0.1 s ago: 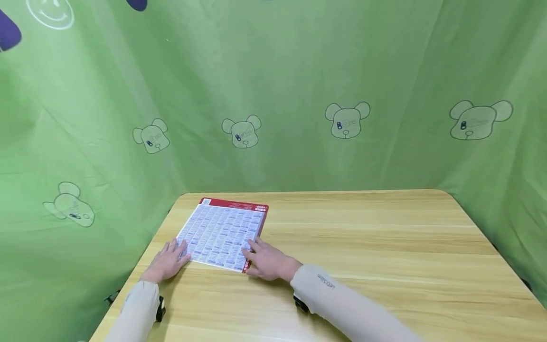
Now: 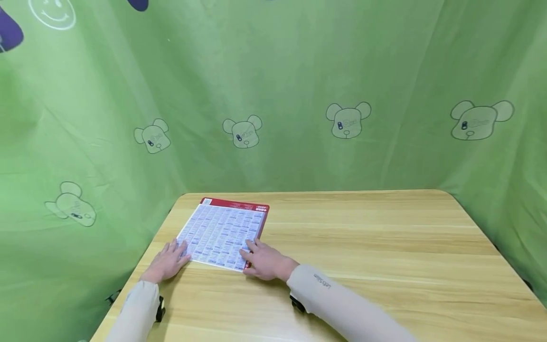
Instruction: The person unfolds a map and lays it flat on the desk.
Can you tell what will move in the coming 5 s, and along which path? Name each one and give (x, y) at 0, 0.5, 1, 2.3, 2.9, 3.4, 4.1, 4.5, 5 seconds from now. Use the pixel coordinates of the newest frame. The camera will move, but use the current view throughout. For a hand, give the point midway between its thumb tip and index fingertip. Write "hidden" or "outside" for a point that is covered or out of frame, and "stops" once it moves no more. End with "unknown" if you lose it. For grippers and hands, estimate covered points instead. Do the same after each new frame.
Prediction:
red and white folded map: (223, 233) (223, 232) (223, 232) (252, 235) (262, 237) (270, 238) (284, 238) (291, 238) (298, 239)
left hand: (203, 247) (204, 249) (204, 249) (232, 254) (242, 256) (250, 256) (263, 258) (270, 259) (278, 260)
right hand: (255, 260) (250, 264) (249, 265) (282, 270) (295, 272) (305, 273) (321, 274) (329, 274) (338, 274)

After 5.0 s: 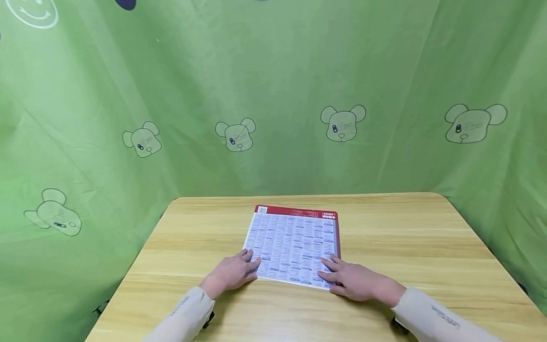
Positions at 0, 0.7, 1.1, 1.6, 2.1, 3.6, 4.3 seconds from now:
right hand: (334, 280) (342, 279) (345, 278) (347, 274) (347, 269) (362, 258) (362, 250)

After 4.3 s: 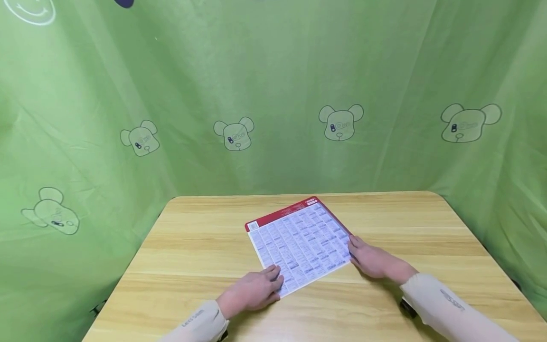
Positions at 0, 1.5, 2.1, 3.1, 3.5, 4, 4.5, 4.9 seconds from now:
left hand: (295, 285) (305, 290) (304, 293) (302, 295) (300, 294) (282, 266) (270, 248) (267, 243)
right hand: (361, 248) (355, 233) (355, 234) (355, 234) (355, 234) (347, 247) (332, 270) (321, 280)

